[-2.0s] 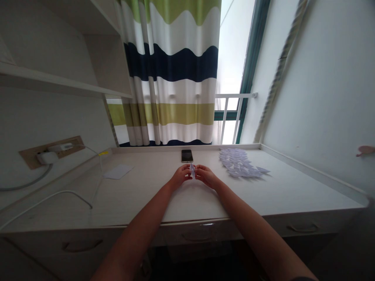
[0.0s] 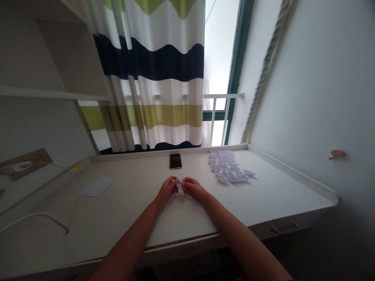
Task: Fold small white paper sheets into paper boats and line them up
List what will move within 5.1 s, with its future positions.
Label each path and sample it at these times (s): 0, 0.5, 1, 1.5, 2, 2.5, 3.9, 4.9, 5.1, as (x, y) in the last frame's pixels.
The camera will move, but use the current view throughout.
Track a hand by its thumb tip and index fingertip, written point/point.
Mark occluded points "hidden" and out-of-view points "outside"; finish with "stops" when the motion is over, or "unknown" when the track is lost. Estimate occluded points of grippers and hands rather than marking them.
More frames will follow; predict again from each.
white folded paper boat: (180, 188) (180, 185) (194, 160) (231, 138) (234, 145) (234, 148) hidden hidden hidden
small white paper sheet: (97, 187) (97, 187) (97, 187) (97, 187) (97, 187) (97, 187) (97, 187) (97, 187) (110, 183)
left hand: (180, 180)/(178, 182) (180, 177)/(178, 181) (192, 158)/(191, 160) (229, 136)/(227, 138) (231, 144)/(231, 143) (228, 146)/(230, 146) (173, 150)/(175, 149) (106, 184)/(107, 183) (104, 184)/(107, 183)
right hand: (182, 184)/(184, 185) (182, 182)/(183, 183) (200, 161)/(201, 163) (234, 138)/(236, 139) (238, 146)/(238, 146) unknown

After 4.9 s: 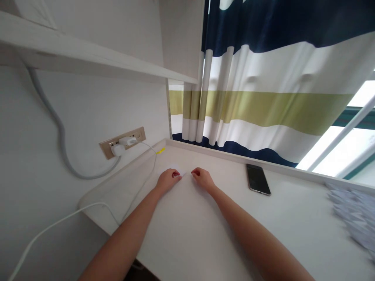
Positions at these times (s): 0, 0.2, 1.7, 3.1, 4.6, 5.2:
small white paper sheet: (183, 176) (180, 174) (176, 174) outside outside outside
left hand: (179, 177)/(179, 175) (177, 176)/(178, 174) (172, 172)/(173, 171) (294, 239)/(282, 232) (280, 260)/(286, 258) (283, 264)/(294, 244)
right hand: (194, 174)/(191, 174) (185, 174)/(184, 171) (184, 178)/(180, 175) (321, 250)/(319, 247) outside/(323, 278) outside/(303, 271)

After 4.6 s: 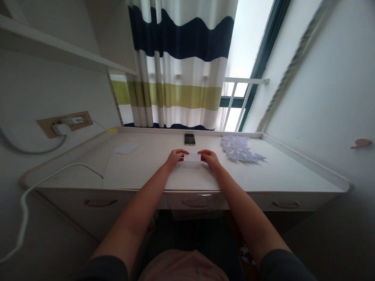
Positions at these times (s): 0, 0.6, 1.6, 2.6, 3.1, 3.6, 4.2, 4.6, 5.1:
small white paper sheet: (192, 160) (191, 160) (192, 156) (193, 156) (191, 155) (190, 153) (193, 157) stops
left hand: (186, 154)/(188, 154) (187, 155)/(190, 147) (192, 157)/(189, 160) (192, 156)/(189, 160) (191, 155)/(188, 158) (189, 152)/(187, 156) (192, 156)/(188, 160) stops

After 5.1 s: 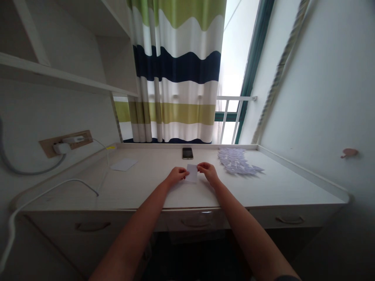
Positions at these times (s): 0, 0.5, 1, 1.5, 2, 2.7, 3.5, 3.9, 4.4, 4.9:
left hand: (190, 173)/(187, 177) (189, 169)/(186, 173) (189, 169)/(187, 167) (185, 164)/(188, 167) (191, 172)/(190, 171) (192, 173)/(190, 175) (192, 173)/(191, 176) (192, 173)/(191, 177) (190, 171)/(189, 173) (191, 172)/(190, 169)
right hand: (197, 167)/(197, 167) (194, 172)/(195, 170) (195, 170)/(195, 168) (196, 170)/(194, 168) (193, 169)/(192, 171) (192, 171)/(193, 174) (193, 171)/(194, 173) stops

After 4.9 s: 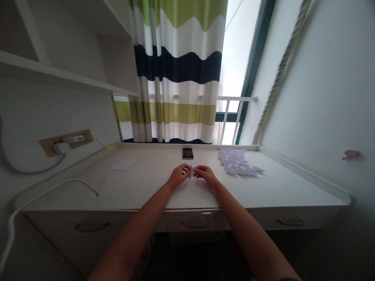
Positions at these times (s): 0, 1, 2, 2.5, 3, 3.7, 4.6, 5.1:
small white paper sheet: (190, 172) (190, 174) (185, 174) (183, 173) (188, 171) (188, 171) (187, 170) (191, 174)
left hand: (192, 172)/(190, 169) (190, 171)/(188, 171) (186, 167)/(185, 169) unknown
right hand: (194, 169)/(193, 171) (193, 172)/(194, 171) (191, 173)/(187, 172) (190, 175)/(185, 173) (193, 170)/(191, 169) (193, 169)/(193, 171) stops

